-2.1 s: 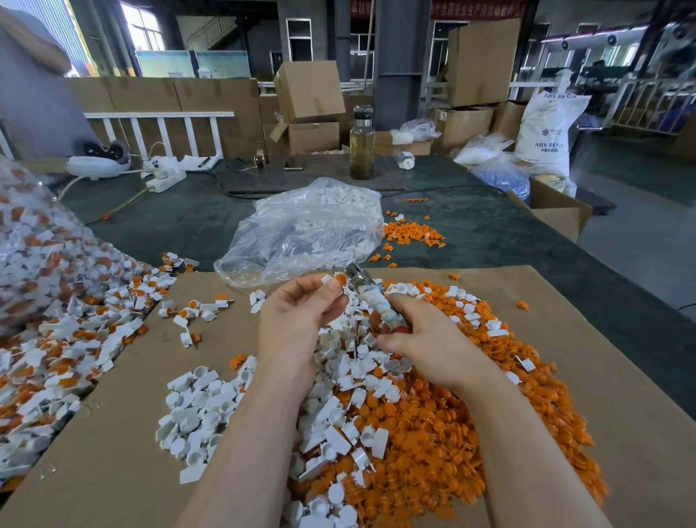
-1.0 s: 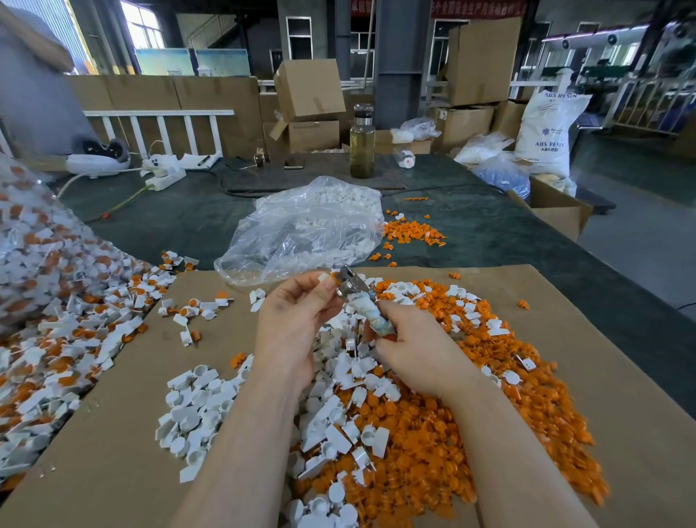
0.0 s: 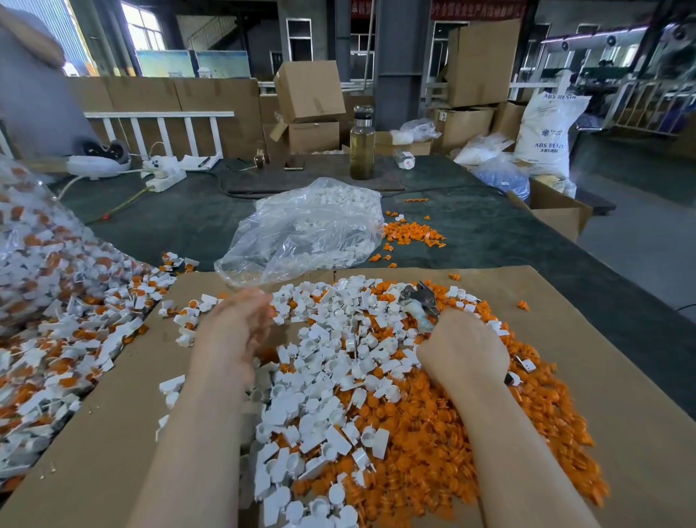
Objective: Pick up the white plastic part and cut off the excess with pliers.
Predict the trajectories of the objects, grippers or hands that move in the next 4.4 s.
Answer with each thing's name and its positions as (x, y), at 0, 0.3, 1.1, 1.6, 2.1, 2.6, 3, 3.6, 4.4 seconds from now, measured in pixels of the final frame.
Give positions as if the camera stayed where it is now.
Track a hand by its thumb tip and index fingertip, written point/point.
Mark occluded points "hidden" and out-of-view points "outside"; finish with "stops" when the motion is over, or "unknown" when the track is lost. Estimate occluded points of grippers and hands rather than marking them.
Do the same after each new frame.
pliers with taped red handles: (421, 311) (419, 316) (418, 299) (413, 272) (412, 272) (405, 271) (404, 272) (394, 273) (393, 285)
white plastic part: hidden hidden (324, 313) (348, 291) (357, 302) (360, 290) (365, 283) (364, 286) (343, 283)
orange plastic insert: hidden hidden hidden hidden (378, 291) (372, 289) (378, 282) (376, 286) (354, 281)
left hand: (269, 289)/(262, 286) (326, 334)/(327, 320) (326, 313)/(327, 310) (357, 295)/(351, 292) (357, 298)/(353, 294) (366, 296)/(358, 293) (376, 291)/(368, 288) (372, 287)/(365, 286) (348, 282)/(348, 284)
right hand: (429, 329)/(442, 335) (433, 335)/(441, 339) (426, 325)/(432, 316) (388, 290)/(391, 292) (384, 287)/(382, 288) (377, 287)/(380, 288) (377, 282)/(387, 282) (375, 290)/(379, 288) (381, 308)/(381, 305)

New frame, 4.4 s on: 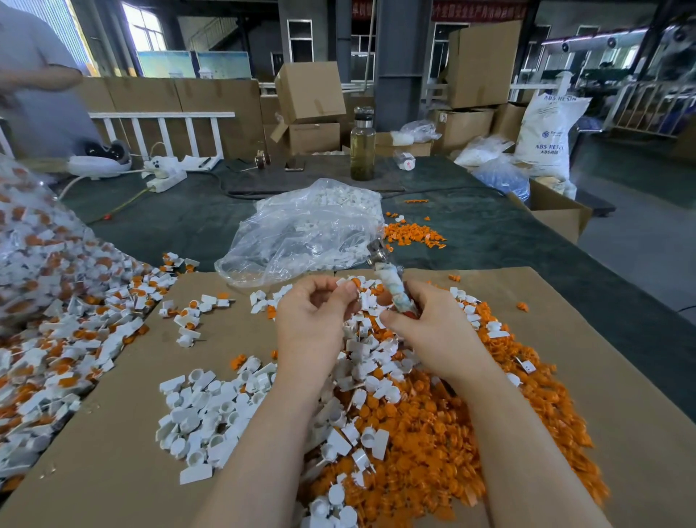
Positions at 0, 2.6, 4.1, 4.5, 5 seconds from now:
pliers with taped red handles: (394, 285) (432, 303) (409, 312) (387, 327) (386, 325)
left hand: (348, 282)/(349, 285) (264, 286)/(262, 282) (317, 300)/(316, 307) (343, 302)/(332, 295) (347, 307)/(340, 292)
right hand: (381, 308)/(381, 306) (433, 325)/(441, 325) (415, 333)/(420, 331) (399, 345)/(402, 343) (396, 342)/(405, 342)

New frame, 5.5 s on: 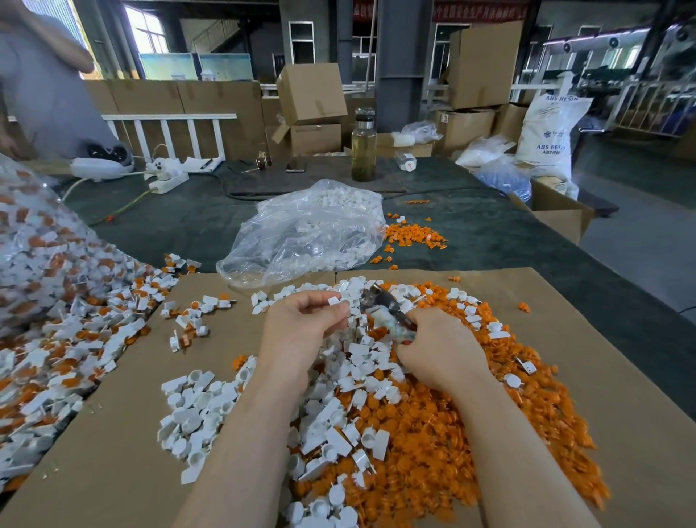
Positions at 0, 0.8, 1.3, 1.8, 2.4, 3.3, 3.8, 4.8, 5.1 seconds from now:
pliers with taped red handles: (393, 318) (409, 282) (402, 279) (402, 276) (395, 279) (395, 288) (376, 310) (373, 309) (401, 296)
white plastic part: (335, 300) (351, 304) (362, 300) (368, 294) (365, 298) (338, 285) (329, 281) (314, 286) (224, 306)
orange plastic insert: hidden hidden (376, 300) (379, 293) (376, 299) (350, 284) (341, 280) (313, 275) (232, 302)
left hand: (349, 306)/(340, 297) (363, 309)/(354, 300) (371, 310)/(362, 300) (381, 297)/(373, 292) (376, 305)/(374, 300) (349, 288)/(344, 282) (341, 287)/(336, 280) (310, 282)/(309, 278) (227, 310)/(236, 304)
right hand: (398, 339)/(404, 338) (381, 305)/(391, 301) (377, 301)/(384, 290) (375, 300)/(386, 293) (369, 305)/(380, 293) (376, 314)/(373, 303) (363, 346)/(368, 337) (371, 338)/(374, 335) (405, 322)/(408, 326)

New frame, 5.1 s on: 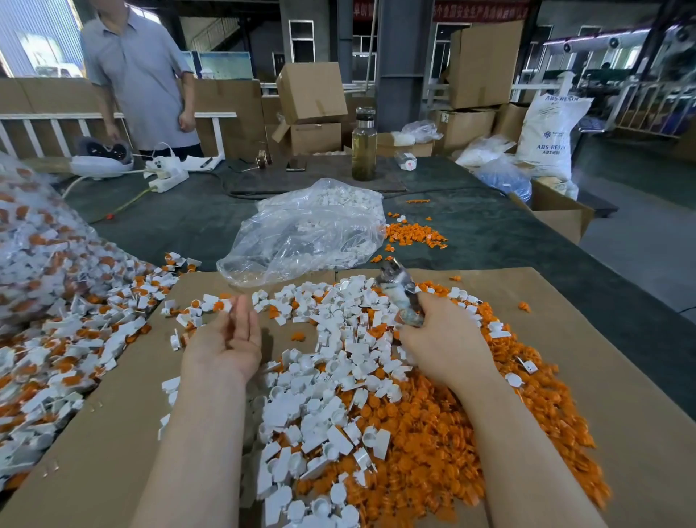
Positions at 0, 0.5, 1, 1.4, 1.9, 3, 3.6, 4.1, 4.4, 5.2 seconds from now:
pliers with taped red handles: (402, 295) (397, 296) (368, 299) (402, 280) (413, 314) (410, 278) (412, 263) (393, 262) stops
white plastic part: hidden hidden hidden hidden hidden (345, 310) (356, 301) (366, 298) (367, 291) (369, 287)
left hand: (228, 309)/(237, 303) (251, 278)/(257, 281) (379, 316)/(375, 301) (346, 292)/(336, 284) (321, 344)/(325, 318) (351, 309)/(343, 305) (358, 289)/(362, 303) (365, 297)/(363, 298) (369, 293)/(366, 292) (374, 292)/(376, 292)
right hand: (407, 321)/(409, 325) (404, 320)/(410, 322) (368, 338)/(368, 308) (414, 306)/(417, 302) (436, 345)/(438, 344) (401, 306)/(407, 311) (384, 297)/(393, 299) (376, 289)/(381, 288) (375, 283)/(387, 276) (376, 285)/(387, 276)

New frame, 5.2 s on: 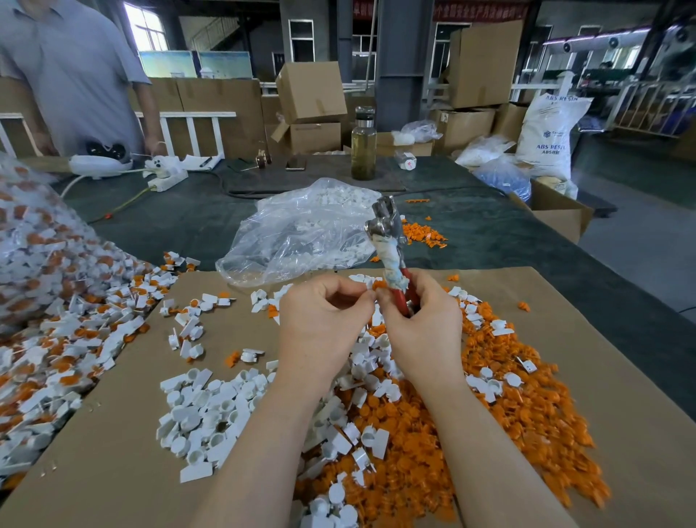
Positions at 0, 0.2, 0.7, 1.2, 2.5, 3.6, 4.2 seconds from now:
pliers with taped red handles: (393, 259) (390, 259) (379, 267) (379, 300) (393, 291) (425, 297) (419, 305)
white plastic part: (368, 286) (365, 284) (354, 286) (325, 273) (275, 290) hidden hidden
orange plastic insert: (378, 285) (376, 283) (363, 286) (336, 272) (267, 282) hidden hidden
left hand: (373, 291)/(375, 291) (370, 289)/(370, 289) (361, 285)/(354, 287) (334, 276)/(332, 274) (274, 286)/(278, 286) (245, 355)/(249, 352) (317, 306)/(316, 312)
right hand: (375, 285)/(386, 275) (373, 283)/(380, 278) (370, 302)/(367, 293) (379, 346)/(380, 329) (396, 329)/(393, 329) (438, 322)/(442, 333) (432, 329)/(442, 324)

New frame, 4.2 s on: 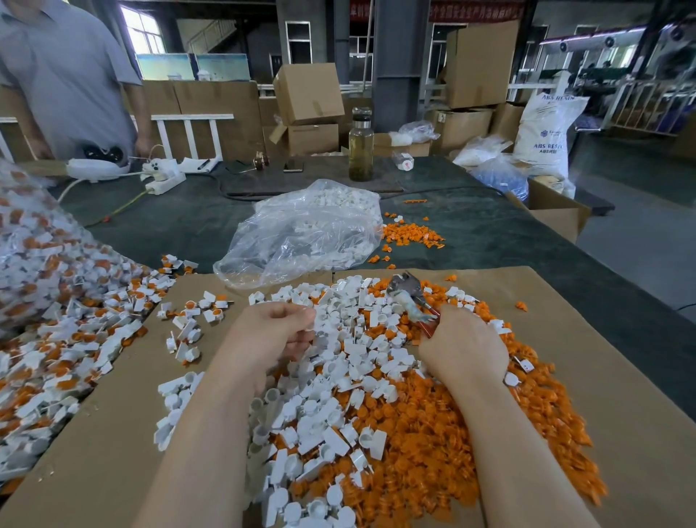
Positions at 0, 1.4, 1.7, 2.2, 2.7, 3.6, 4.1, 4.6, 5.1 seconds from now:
pliers with taped red handles: (416, 306) (397, 260) (397, 258) (398, 257) (395, 255) (384, 261) (389, 259) (373, 292) (359, 304)
white plastic part: (312, 316) (354, 293) (361, 290) (370, 290) (367, 289) (346, 282) (357, 284) (320, 276) (309, 272)
orange plastic insert: hidden (376, 294) (374, 292) (381, 288) (381, 287) (357, 282) (365, 284) (332, 275) (320, 270)
left hand: (314, 308)/(313, 314) (358, 295)/(351, 291) (366, 292)/(362, 282) (374, 294)/(377, 285) (375, 292)/(375, 286) (352, 283)/(349, 277) (363, 283)/(362, 278) (329, 277)/(325, 272) (316, 276)/(314, 269)
right hand: (430, 329)/(440, 324) (373, 296)/(381, 280) (374, 295)/(387, 281) (377, 294)/(392, 281) (377, 294)/(386, 282) (365, 289)/(370, 293) (368, 283)/(376, 298) (361, 330)/(362, 326) (354, 349)/(357, 343)

